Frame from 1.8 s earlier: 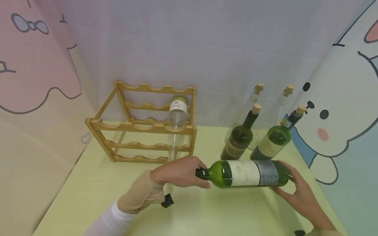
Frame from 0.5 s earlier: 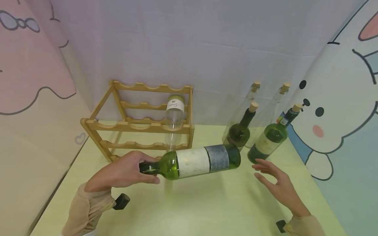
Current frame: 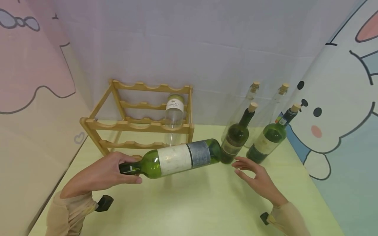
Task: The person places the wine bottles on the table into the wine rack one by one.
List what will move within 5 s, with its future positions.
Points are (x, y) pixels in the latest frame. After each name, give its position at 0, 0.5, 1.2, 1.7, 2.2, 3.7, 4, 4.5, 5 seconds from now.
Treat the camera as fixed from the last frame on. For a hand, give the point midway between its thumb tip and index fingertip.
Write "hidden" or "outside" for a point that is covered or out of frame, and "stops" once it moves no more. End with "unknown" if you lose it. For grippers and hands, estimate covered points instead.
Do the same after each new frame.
green wine bottle with white and blue-gray label: (171, 161) (157, 159) (146, 162) (139, 163) (132, 164) (109, 167) (107, 167) (106, 166) (111, 168)
left hand: (141, 171) (131, 171) (117, 180) (112, 182) (104, 185) (80, 191) (79, 191) (78, 190) (86, 201)
right hand: (234, 164) (219, 157) (206, 136) (197, 118) (191, 111) stops

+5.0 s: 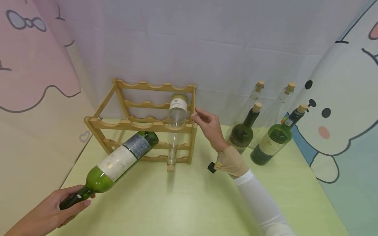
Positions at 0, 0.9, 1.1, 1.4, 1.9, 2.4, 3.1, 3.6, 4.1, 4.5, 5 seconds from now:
green wine bottle with white and blue-gray label: (114, 167) (128, 161) (130, 160) (134, 160) (140, 153) (143, 145) (147, 135) (149, 127) (150, 124) stops
left hand: (89, 199) (116, 198) (117, 199) (123, 200) (131, 192) (140, 178) (143, 170) (146, 160) (149, 155) (150, 153) (151, 152)

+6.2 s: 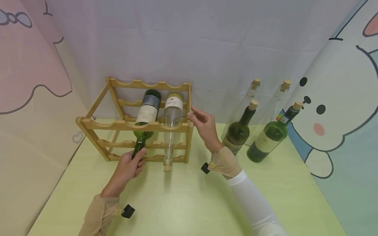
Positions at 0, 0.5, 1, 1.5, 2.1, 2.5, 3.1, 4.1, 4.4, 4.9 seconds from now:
dark olive wine bottle with brown and cream label: (239, 132) (239, 132) (239, 132) (239, 132) (239, 132) (239, 132) (239, 132) (238, 133) (238, 134) (244, 139)
left hand: (144, 155) (144, 153) (144, 154) (143, 154) (136, 154) (118, 153) (188, 156) (214, 164) (212, 166) (208, 167)
right hand: (189, 110) (189, 109) (189, 109) (191, 110) (197, 130) (213, 155) (242, 153) (224, 146) (225, 147) (230, 152)

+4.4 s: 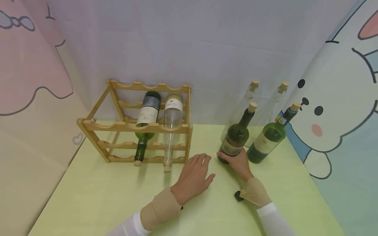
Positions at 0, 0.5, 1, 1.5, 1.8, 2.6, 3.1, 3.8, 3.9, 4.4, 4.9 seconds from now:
dark olive wine bottle with brown and cream label: (237, 134) (243, 139) (247, 145) (250, 150) (252, 153) (245, 164) (237, 170) (232, 179) (231, 180) (229, 183) (226, 184)
left hand: (211, 166) (208, 168) (206, 169) (203, 168) (200, 167) (197, 155) (216, 165) (213, 185) (214, 187) (213, 194) (211, 196)
right hand: (224, 148) (229, 153) (236, 158) (245, 164) (249, 167) (254, 172) (256, 173) (256, 177) (256, 177) (255, 180) (251, 180)

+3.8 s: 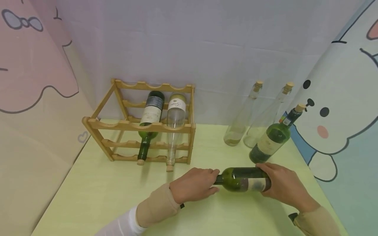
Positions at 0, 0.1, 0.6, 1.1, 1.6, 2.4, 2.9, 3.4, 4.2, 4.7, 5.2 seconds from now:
dark olive wine bottle with brown and cream label: (234, 180) (234, 181) (232, 184) (229, 185) (226, 182) (222, 184) (217, 183) (208, 175) (188, 161) (176, 156) (168, 156)
left hand: (216, 186) (216, 187) (215, 194) (213, 197) (210, 195) (199, 196) (190, 194) (180, 188) (160, 168) (150, 166) (146, 171)
right hand: (259, 178) (259, 178) (258, 181) (254, 182) (251, 180) (255, 177) (262, 166) (261, 164) (252, 153) (240, 135) (220, 118)

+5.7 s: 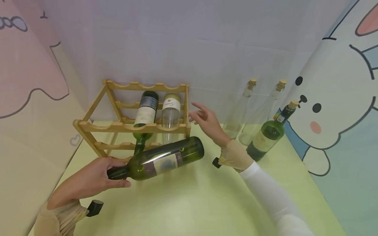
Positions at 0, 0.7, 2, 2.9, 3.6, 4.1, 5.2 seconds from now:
dark olive wine bottle with brown and cream label: (155, 162) (145, 165) (100, 171) (81, 174) (76, 176) (76, 173) (93, 161)
left hand: (133, 175) (118, 185) (67, 194) (57, 206) (53, 210) (55, 207) (81, 200)

